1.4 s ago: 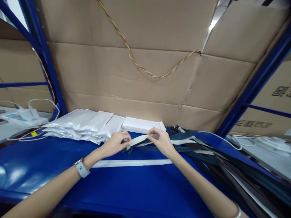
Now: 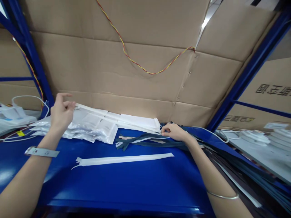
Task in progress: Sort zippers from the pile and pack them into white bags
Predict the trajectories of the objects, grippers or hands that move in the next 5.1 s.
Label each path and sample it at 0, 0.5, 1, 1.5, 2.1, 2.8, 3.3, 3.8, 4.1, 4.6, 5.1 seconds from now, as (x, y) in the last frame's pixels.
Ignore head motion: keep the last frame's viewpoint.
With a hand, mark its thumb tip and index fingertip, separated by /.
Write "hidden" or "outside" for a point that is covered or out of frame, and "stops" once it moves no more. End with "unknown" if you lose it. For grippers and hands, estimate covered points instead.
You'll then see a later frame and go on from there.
white zipper: (117, 120) (124, 138) (114, 134) (142, 131) (141, 128) (133, 156) stops
dark teal zipper: (157, 137) (157, 137) (157, 137) (157, 137) (157, 137) (157, 137) (163, 134) stops
left hand: (76, 103)/(71, 97) (104, 117)/(99, 112) (137, 148)/(135, 154) (115, 134)/(112, 138) (93, 128)/(88, 130) (89, 148)/(88, 151) (125, 150)/(124, 147) (124, 140)/(126, 141) (126, 134)/(125, 137) (127, 135)/(125, 143) (120, 125)/(117, 134)
right hand: (163, 134)/(163, 136) (152, 140)/(152, 143) (139, 147)/(141, 140) (167, 129)/(170, 126) (184, 128)/(188, 123) (184, 138)/(179, 134) (135, 144)/(133, 142) (136, 137)/(135, 139) (136, 135)/(135, 137) (127, 142)/(127, 143) (139, 136)/(139, 138)

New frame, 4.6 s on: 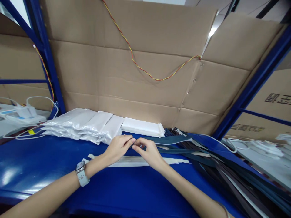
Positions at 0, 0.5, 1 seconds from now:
dark teal zipper: (167, 140) (170, 140) (129, 129)
left hand: (134, 139)/(131, 147) (127, 129)/(123, 137) (95, 113)/(89, 115)
right hand: (134, 146)/(133, 147) (145, 140)/(145, 142) (167, 138)/(168, 140)

